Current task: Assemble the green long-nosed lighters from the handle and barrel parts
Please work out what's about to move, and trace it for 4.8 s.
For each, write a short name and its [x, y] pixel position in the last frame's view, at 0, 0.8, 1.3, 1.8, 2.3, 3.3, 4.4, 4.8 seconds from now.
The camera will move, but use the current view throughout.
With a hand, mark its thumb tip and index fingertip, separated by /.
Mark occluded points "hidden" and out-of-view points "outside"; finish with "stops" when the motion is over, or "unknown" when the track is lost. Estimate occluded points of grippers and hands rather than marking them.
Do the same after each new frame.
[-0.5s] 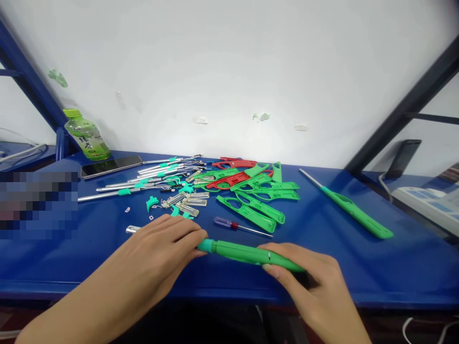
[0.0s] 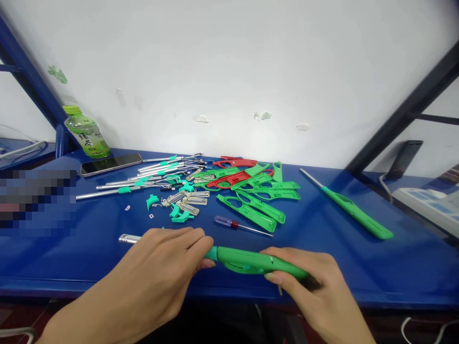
green long-nosed lighter: [233, 257] [235, 253] [237, 254] [233, 258] [235, 250] [237, 269] [222, 258] [214, 257]
left hand: [201, 250]/[203, 269] [204, 241]/[219, 253] [208, 239]/[223, 248] [214, 255]/[219, 256] [216, 252]/[225, 240] [235, 271]/[246, 269] [225, 266]/[237, 238] [184, 220]/[190, 228]
right hand: [264, 271]/[260, 258] [263, 263]/[259, 256] [257, 258]/[259, 278] [256, 272]/[253, 267] [269, 252]/[266, 245] [264, 283]/[257, 262] [255, 253]/[252, 250] [261, 248]/[256, 250]

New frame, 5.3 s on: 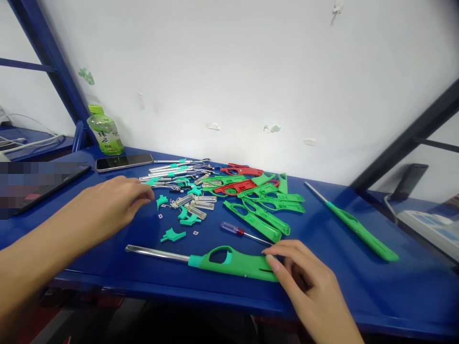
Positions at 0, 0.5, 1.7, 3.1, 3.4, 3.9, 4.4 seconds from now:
purple-handled screwdriver: [241, 232] [241, 232] [229, 228] [242, 189] [240, 188] [247, 187] [265, 180]
tiny metal screw: hidden hidden hidden [183, 196] [183, 194] [186, 190] [193, 197]
left hand: [147, 199]/[150, 203] [169, 202]/[168, 206] [164, 171]/[153, 192] [186, 191]/[173, 205] [184, 190]/[174, 201] [187, 186]/[184, 208] [200, 195]/[193, 217]
right hand: [269, 257]/[264, 260] [269, 257]/[264, 261] [237, 229]/[231, 223] [255, 192]/[284, 177] [253, 196]/[279, 182] [258, 196]/[286, 182] [275, 180]/[307, 163]

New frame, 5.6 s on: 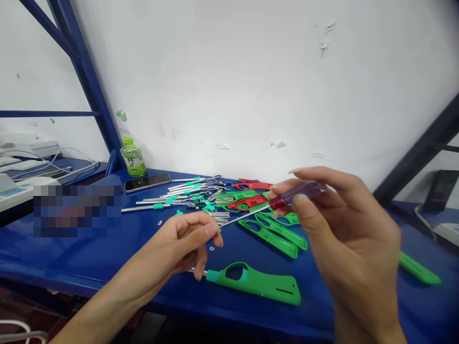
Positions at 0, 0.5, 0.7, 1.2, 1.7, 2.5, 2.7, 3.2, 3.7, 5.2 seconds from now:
green long-nosed lighter: [235, 279] [235, 279] [235, 279] [255, 279] [228, 271] [224, 273] [218, 274] [206, 279] [206, 279] [216, 276]
purple-handled screwdriver: [277, 202] [280, 205] [280, 207] [353, 251] [350, 256] [332, 252] [326, 252] [323, 263] [310, 255] [320, 259]
tiny metal screw: [219, 227] [225, 233] [227, 237] [285, 283] hidden hidden hidden hidden hidden hidden
left hand: [226, 223]/[216, 246] [232, 228]/[224, 250] [235, 233]/[227, 251] [285, 279]/[285, 289] [298, 279]/[303, 285] [290, 293]/[301, 283] [281, 291]/[293, 279] [264, 293]/[281, 273] [264, 292]/[279, 273] [243, 300]/[302, 295]
right hand: [294, 195]/[292, 175] [294, 196]/[294, 168] [293, 196]/[293, 167] [343, 240]/[334, 216] [335, 251]/[327, 246] [323, 250]/[316, 247] [310, 246]/[311, 245] [307, 247]/[316, 257] [287, 232]/[310, 245] [284, 225]/[354, 258]

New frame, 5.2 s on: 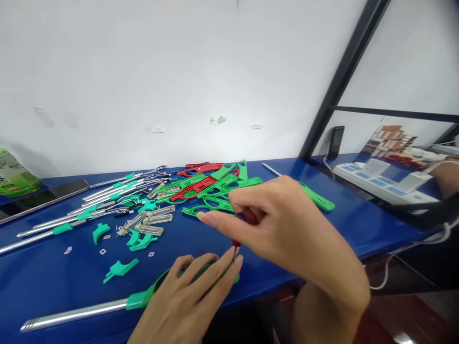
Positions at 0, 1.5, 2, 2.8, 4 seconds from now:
green long-nosed lighter: [156, 290] [148, 294] [147, 297] stops
purple-handled screwdriver: [237, 241] [228, 209] [230, 216] [230, 219] [233, 239]
left hand: [190, 301]/[244, 269] [208, 283]/[227, 252] [206, 284]/[227, 259] [205, 281]/[227, 257] [197, 285]/[226, 260]
right hand: [202, 215]/[266, 227] [219, 196]/[209, 182] [225, 206]/[205, 192] [226, 207]/[205, 197] [228, 229]/[191, 233]

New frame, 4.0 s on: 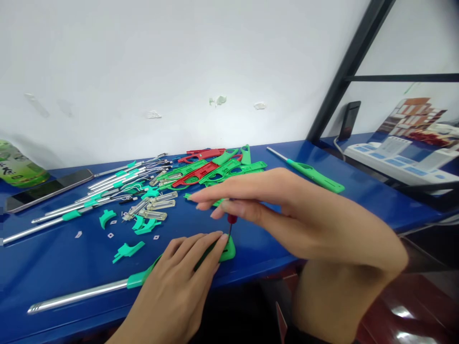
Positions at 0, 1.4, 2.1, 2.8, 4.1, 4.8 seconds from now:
purple-handled screwdriver: [232, 219] [236, 220] [232, 220] [242, 215] [234, 215] [236, 225]
left hand: [199, 264]/[227, 241] [198, 266]/[238, 244] [192, 270]/[235, 257] [192, 271]/[236, 246] [195, 269]/[239, 244] [195, 269]/[238, 246]
right hand: [226, 208]/[185, 213] [209, 211]/[240, 213] [210, 208]/[237, 209] [223, 220]/[218, 222] [216, 216]/[224, 220] [229, 209]/[244, 215]

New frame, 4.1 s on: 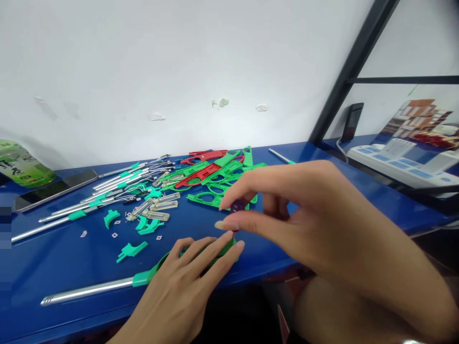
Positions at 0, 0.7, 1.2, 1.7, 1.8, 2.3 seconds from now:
purple-handled screwdriver: [237, 216] [240, 226] [237, 217] [237, 223] [238, 223] [246, 215]
left hand: [198, 269]/[242, 245] [198, 269]/[241, 247] [200, 268]/[241, 247] [195, 274]/[239, 246] [195, 277]/[239, 246] [196, 283]/[239, 247]
right hand: [219, 217]/[228, 221] [232, 210]/[247, 216] [219, 217]/[222, 208] [227, 204]/[222, 210] [227, 204]/[230, 215] [220, 216]/[227, 224]

